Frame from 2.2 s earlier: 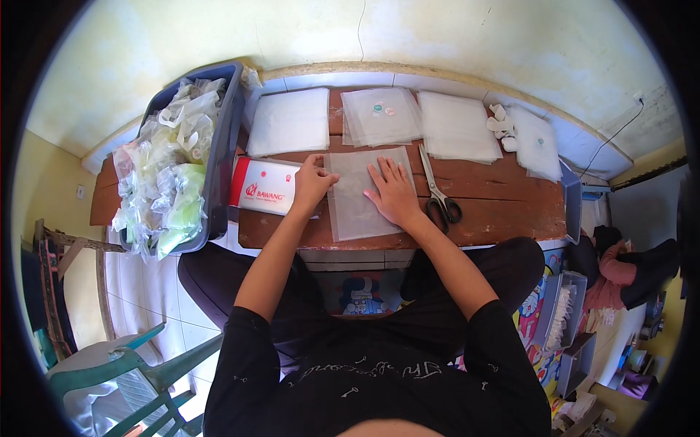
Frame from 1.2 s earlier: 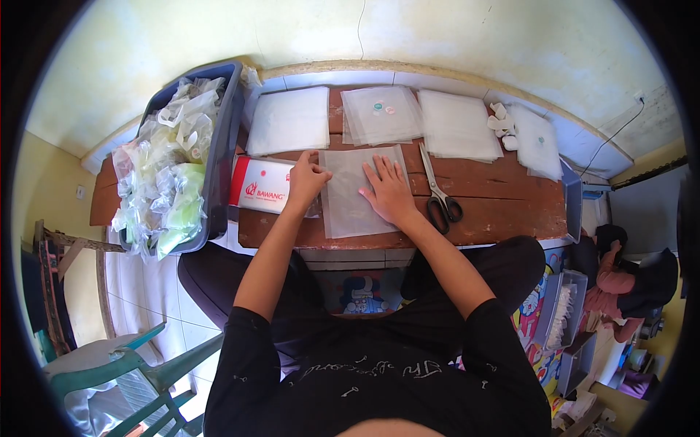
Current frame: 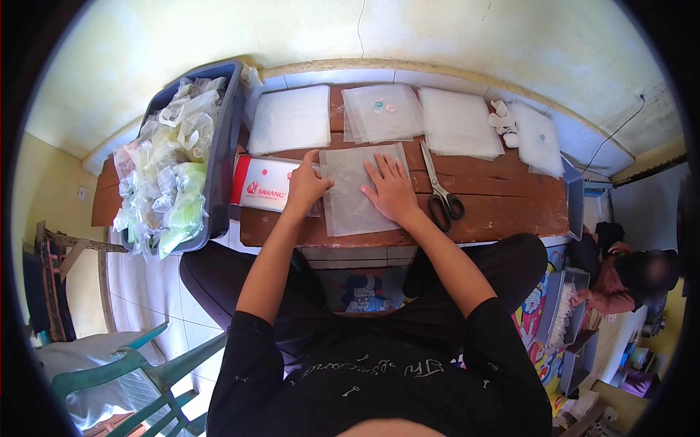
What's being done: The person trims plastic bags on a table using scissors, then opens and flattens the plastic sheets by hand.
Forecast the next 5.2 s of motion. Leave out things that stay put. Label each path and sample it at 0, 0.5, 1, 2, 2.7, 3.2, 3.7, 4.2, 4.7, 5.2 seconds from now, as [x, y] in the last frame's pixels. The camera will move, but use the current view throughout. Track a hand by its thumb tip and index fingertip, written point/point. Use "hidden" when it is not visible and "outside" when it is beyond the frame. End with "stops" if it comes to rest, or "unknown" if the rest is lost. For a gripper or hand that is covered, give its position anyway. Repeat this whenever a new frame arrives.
black-handled scissors: [437, 189] [437, 189] [437, 189] [437, 189] [437, 189] [437, 189] [437, 189] [439, 190] [440, 192] [446, 237]
right hand: [364, 187]/[368, 161] [364, 187]/[368, 162] [365, 187]/[368, 162] [365, 186]/[368, 161] [371, 183]/[368, 159] [372, 183]/[369, 159] [380, 175]/[391, 149] [431, 199]/[436, 181] [445, 213]/[450, 195] [445, 257]/[454, 241]

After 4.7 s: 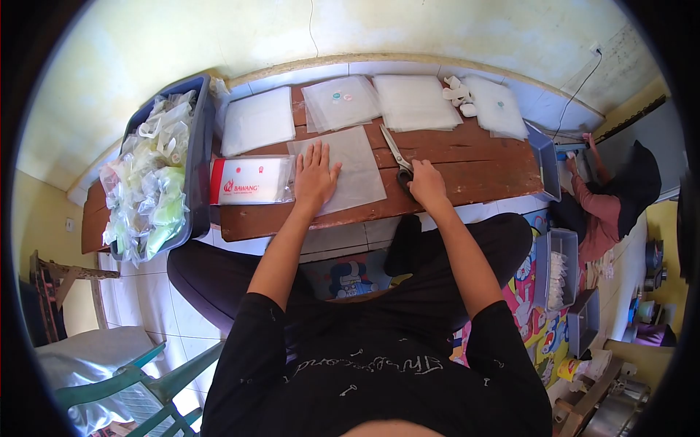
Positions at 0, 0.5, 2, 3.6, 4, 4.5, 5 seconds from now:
black-handled scissors: [405, 166] [415, 204] [403, 231] [398, 221] [396, 217] [393, 213] [395, 211]
right hand: [411, 183]/[413, 166] [417, 222]/[422, 205] [405, 249]/[415, 239] [397, 237]/[409, 227] [396, 233]/[408, 222] [393, 229]/[405, 219] [395, 227]/[407, 219]

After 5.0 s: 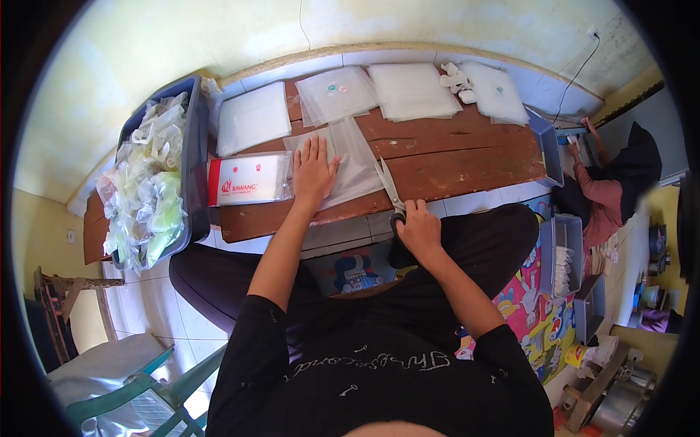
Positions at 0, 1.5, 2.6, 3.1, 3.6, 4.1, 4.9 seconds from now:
right hand: [398, 220]/[410, 211] [396, 213]/[407, 202] [392, 211]/[405, 200] [393, 210]/[406, 201] [393, 211]/[407, 201] [394, 213]/[408, 204] [390, 207]/[406, 198]

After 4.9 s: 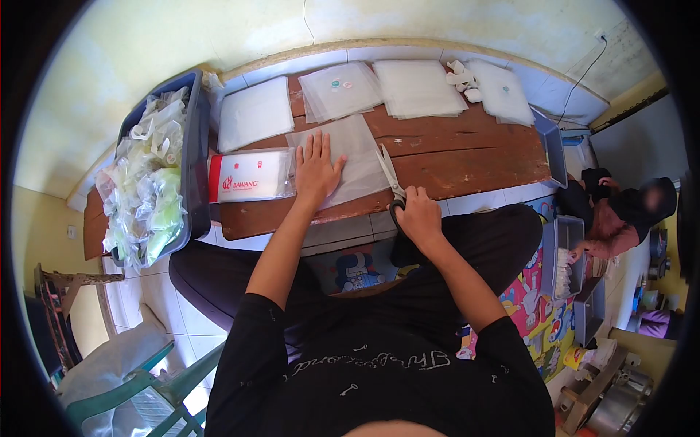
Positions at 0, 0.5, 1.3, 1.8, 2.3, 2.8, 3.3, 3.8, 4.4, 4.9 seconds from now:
black-handled scissors: [397, 190] [395, 180] [390, 165] [388, 154] [384, 140] [399, 130] [399, 146] [405, 152] stops
translucent plastic sheet: hidden hidden [334, 162] [335, 162] [337, 162] [338, 162] [340, 162] [338, 161] [346, 138] [333, 127]
right hand: [394, 207]/[410, 198] [392, 197]/[408, 188] [394, 181]/[405, 172] [391, 170]/[401, 161] [386, 153]/[397, 144] [397, 141]/[409, 132] [404, 156]/[410, 147] [391, 135]/[400, 127] [366, 118]/[364, 104] [373, 106]/[368, 109]

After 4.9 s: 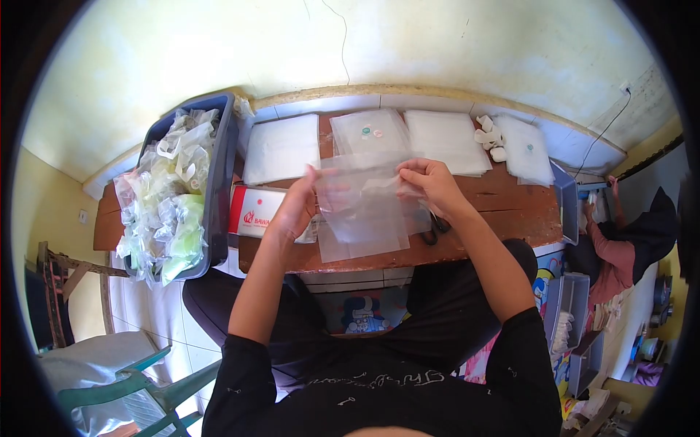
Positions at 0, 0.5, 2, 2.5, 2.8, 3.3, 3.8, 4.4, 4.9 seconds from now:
translucent plastic sheet: [362, 188] [348, 182] [282, 148] stops
left hand: [322, 172]/[336, 173] [303, 170]/[313, 172] [250, 153]/[248, 145] [251, 153]/[248, 145] [251, 151]/[245, 145] [252, 151]/[247, 145] [252, 147]/[246, 144] [347, 183]/[343, 178] [332, 213]/[326, 196]
right hand: [403, 171]/[398, 173] [388, 181]/[384, 176] [314, 145]/[318, 139] [312, 142]/[318, 135] [313, 141]/[319, 131] [312, 141]/[317, 129] [312, 140]/[317, 129] [365, 182]/[368, 174] [395, 214]/[398, 200]

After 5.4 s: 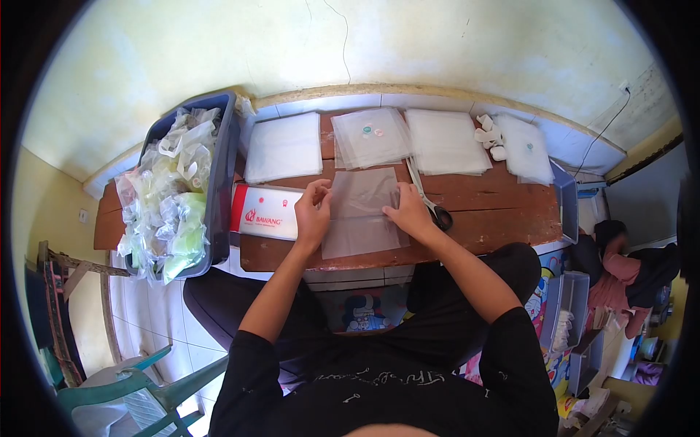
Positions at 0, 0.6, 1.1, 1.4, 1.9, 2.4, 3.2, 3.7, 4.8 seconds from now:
clear plastic bag: [361, 212] [344, 211] [387, 228] [386, 223] [391, 210] [393, 165] [444, 136] [446, 142] [448, 139]
left hand: [332, 196]/[329, 185] [305, 172]/[305, 161] [361, 204]/[364, 196] [363, 201]/[365, 202] [369, 196]/[369, 195] [352, 138]/[354, 140] [414, 124]/[412, 124] [423, 136]/[414, 124] [400, 160]/[396, 156]
right hand: [385, 209]/[398, 184] [378, 193]/[377, 191] [387, 200]/[387, 207] [388, 201]/[392, 201] [401, 194]/[408, 193] [442, 160]/[437, 152] [471, 138]/[469, 140] [475, 139]/[475, 140] [451, 157]/[454, 155]

